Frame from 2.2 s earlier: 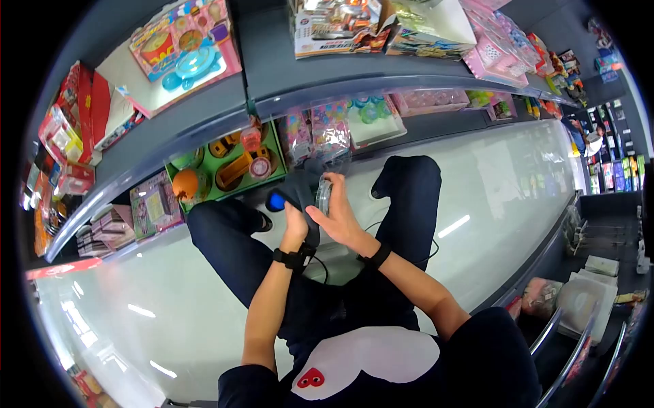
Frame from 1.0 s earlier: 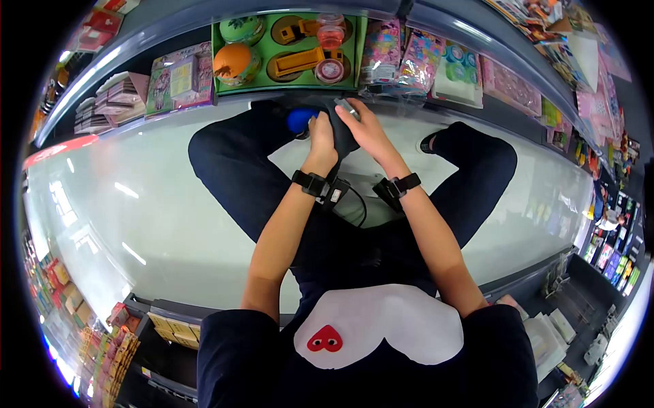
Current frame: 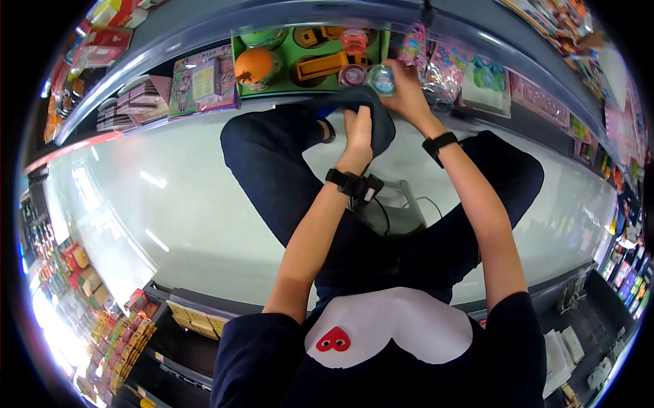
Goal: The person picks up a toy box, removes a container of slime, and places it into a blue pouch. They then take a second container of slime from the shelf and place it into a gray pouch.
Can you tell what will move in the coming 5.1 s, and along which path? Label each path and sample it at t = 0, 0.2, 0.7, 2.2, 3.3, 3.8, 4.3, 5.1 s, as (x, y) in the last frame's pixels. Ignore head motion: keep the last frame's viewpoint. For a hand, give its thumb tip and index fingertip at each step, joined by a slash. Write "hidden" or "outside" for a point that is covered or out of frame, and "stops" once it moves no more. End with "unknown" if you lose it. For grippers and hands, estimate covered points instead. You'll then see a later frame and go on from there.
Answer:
dark gray cloth with blue patch: (370, 114) (399, 101) (379, 125) (430, 145) (436, 137) (407, 111) (451, 173) (434, 136)
green slime container with blue label: (381, 79) (386, 89) (400, 120) (367, 75) stops
green slime container: hidden hidden hidden hidden (465, 148) (445, 139) (448, 139) (451, 139)
left hand: (366, 99)/(366, 95) (411, 108)/(404, 94) (378, 112)/(389, 108) (424, 134)/(423, 136) (442, 130)/(448, 125) (412, 121)/(424, 116) (466, 172)/(467, 157) (446, 142)/(435, 117)
right hand: (380, 92)/(385, 62) (409, 130)/(408, 93) (402, 132)/(407, 99) (484, 77)/(483, 70) (454, 164)/(476, 134) (468, 180)/(507, 147) (460, 199)/(484, 157) (443, 148)/(458, 123)

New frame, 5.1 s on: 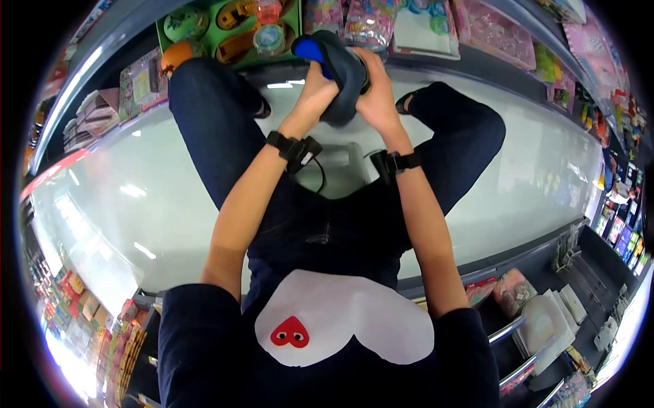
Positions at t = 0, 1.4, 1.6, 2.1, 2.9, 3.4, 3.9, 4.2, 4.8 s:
dark gray cloth with blue patch: (337, 73) (309, 97) (315, 100) (358, 95) (356, 92) (356, 98) (359, 93) (361, 90) (336, 87)
green slime container: (361, 73) (310, 69) (321, 68) (286, 65) (302, 45) (309, 37) stops
left hand: (350, 76)/(338, 55) (325, 74)/(289, 49) (332, 68)/(317, 54) (295, 53)/(279, 45) (291, 50)/(273, 25) (288, 55)/(282, 25) (337, 81)/(355, 61) (353, 76)/(354, 75) (289, 76)/(301, 82)
right hand: (346, 82)/(357, 50) (305, 89)/(322, 60) (317, 90)/(340, 61) (368, 87)/(376, 76) (368, 81)/(380, 65) (363, 83)/(373, 71) (377, 71)/(384, 58) (393, 76)/(395, 59) (381, 73)/(386, 54)

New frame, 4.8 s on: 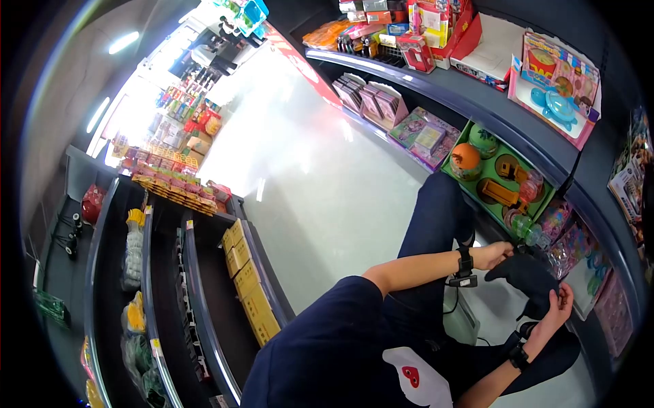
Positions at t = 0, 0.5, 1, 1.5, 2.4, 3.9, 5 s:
dark gray cloth with blue patch: (527, 279) (525, 299) (526, 282) (539, 298) (530, 287) (530, 295) (510, 285)
green slime container: hidden hidden hidden (599, 281) hidden (546, 329) (525, 313)
left hand: (512, 248)/(513, 258) (519, 293)/(526, 296) (518, 283)/(526, 287) (535, 298)/(532, 302) (531, 296)/(522, 300) (534, 309)/(541, 306) (516, 305)/(528, 296)
right hand: (554, 292)/(563, 284) (559, 299)/(567, 292) (547, 288)/(549, 282) (576, 296)/(578, 298) (589, 293)/(592, 284) (499, 399)/(514, 371) (485, 381)/(491, 358)

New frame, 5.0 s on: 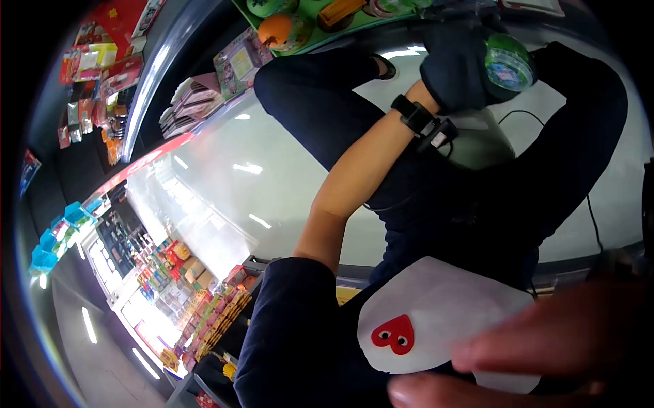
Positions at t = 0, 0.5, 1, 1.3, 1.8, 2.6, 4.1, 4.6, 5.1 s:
dark gray cloth with blue patch: (458, 66) (466, 66) (467, 103) (463, 102) (455, 98) (460, 41) (396, 33) (349, 33) (327, 34)
green slime container: (508, 63) (518, 70) (515, 76) (512, 80) (507, 87) (478, 36) hidden hidden (323, 9)
left hand: (493, 78)/(492, 53) (484, 73)/(487, 63) (491, 79)/(492, 63) (494, 79)/(494, 60) (494, 69)/(491, 42) (501, 52)/(490, 25) (406, 31)/(415, 31) (373, 29)/(371, 26) (335, 21)/(339, 25)
right hand: outside outside (379, 349)/(357, 319) (360, 293)/(339, 273) (389, 226)/(370, 214) (483, 50)/(496, 17) (406, 52)/(436, 10) outside/(347, 9) (308, 19)/(313, 7)

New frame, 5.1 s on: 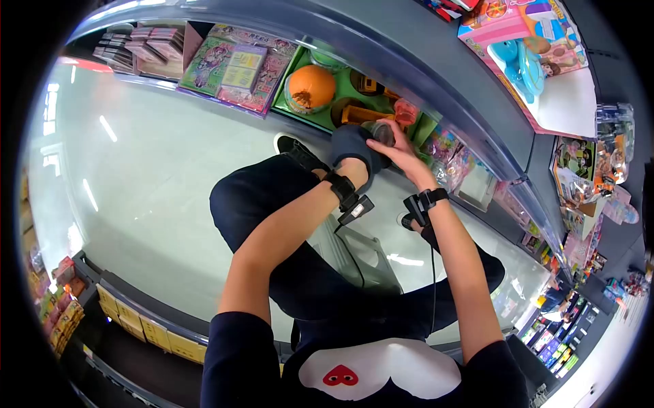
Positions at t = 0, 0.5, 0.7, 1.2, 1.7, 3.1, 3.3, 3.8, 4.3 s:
dark gray cloth with blue patch: (354, 145) (371, 167) (383, 175) (435, 239) (424, 241) (457, 249) (454, 260) (456, 269) (452, 259)
green slime container: (381, 134) (371, 119) (363, 114) stops
blue slime container: hidden hidden hidden hidden hidden (448, 270) (453, 273) (466, 279) (454, 279)
left hand: (373, 147)/(367, 147) (382, 176)/(377, 172) (393, 185)/(388, 181) (448, 249)/(446, 247) (434, 243)/(434, 235) (462, 261)/(465, 252) (457, 273)/(461, 264) (471, 277)/(476, 267) (455, 266)/(456, 268)
right hand: (372, 137)/(378, 123) (377, 114)/(382, 110) (399, 119)/(400, 113) (459, 245)/(452, 233) (482, 197)/(476, 191) (447, 271)/(457, 263) (450, 264)/(440, 256) (461, 277)/(475, 270) (441, 287)/(473, 283)

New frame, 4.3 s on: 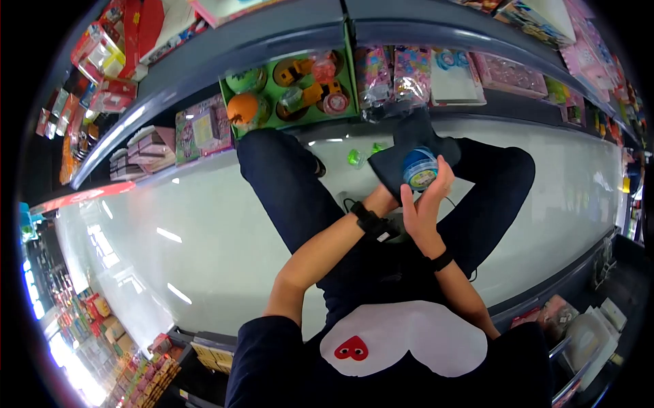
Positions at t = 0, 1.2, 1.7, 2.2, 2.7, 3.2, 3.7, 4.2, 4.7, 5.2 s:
dark gray cloth with blue patch: (407, 151) (353, 123) (326, 131) (238, 146) (222, 133) (234, 126) (260, 130) (296, 102) (406, 125) (369, 119)
green slime container with blue label: (354, 158) (354, 158) (354, 158) (354, 158) (318, 178) (342, 174) (325, 88) (337, 56) stops
green slime container: (377, 151) (389, 182) (380, 161) (307, 69) (299, 77) stops
blue slime container: (420, 169) (350, 135) (339, 138) (247, 134) (224, 114) (234, 109) (247, 115) (322, 99) (358, 116) (392, 134)
left hand: (414, 156)/(425, 159) (337, 114)/(347, 117) (325, 114)/(340, 119) (229, 122)/(241, 114) (211, 120)/(218, 110) (216, 110)/(225, 100) (225, 114)/(242, 100) (294, 85)/(313, 81) (419, 147)/(424, 127) (376, 103)/(379, 101)
right hand: (402, 184)/(443, 159) (385, 184)/(387, 171) (385, 159)/(385, 156) (309, 75)/(307, 67) (339, 184)/(322, 184) (347, 183)/(346, 181) (330, 95)/(340, 90) (351, 92)/(345, 100) (421, 105)/(404, 106) (394, 107)/(388, 109)

